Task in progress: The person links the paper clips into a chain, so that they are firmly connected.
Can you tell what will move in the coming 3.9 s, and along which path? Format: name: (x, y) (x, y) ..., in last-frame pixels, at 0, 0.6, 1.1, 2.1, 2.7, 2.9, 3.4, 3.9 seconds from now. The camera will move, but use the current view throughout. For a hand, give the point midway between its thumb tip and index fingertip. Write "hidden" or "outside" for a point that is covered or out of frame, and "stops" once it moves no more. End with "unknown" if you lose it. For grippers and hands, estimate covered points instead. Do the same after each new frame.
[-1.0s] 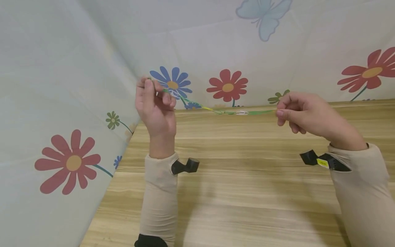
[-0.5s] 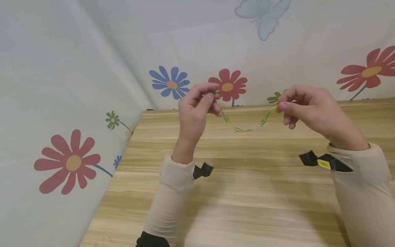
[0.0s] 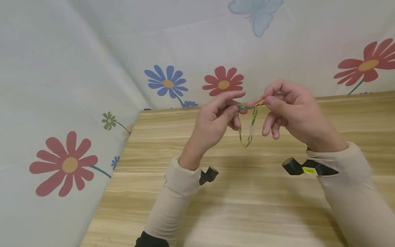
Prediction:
left hand: (236, 102) (236, 108) (237, 107) (242, 109) (246, 111) (245, 112) (248, 116) (232, 109)
right hand: (260, 102) (254, 106) (256, 108) (260, 105) (261, 105) (267, 101) (251, 102) (252, 101)

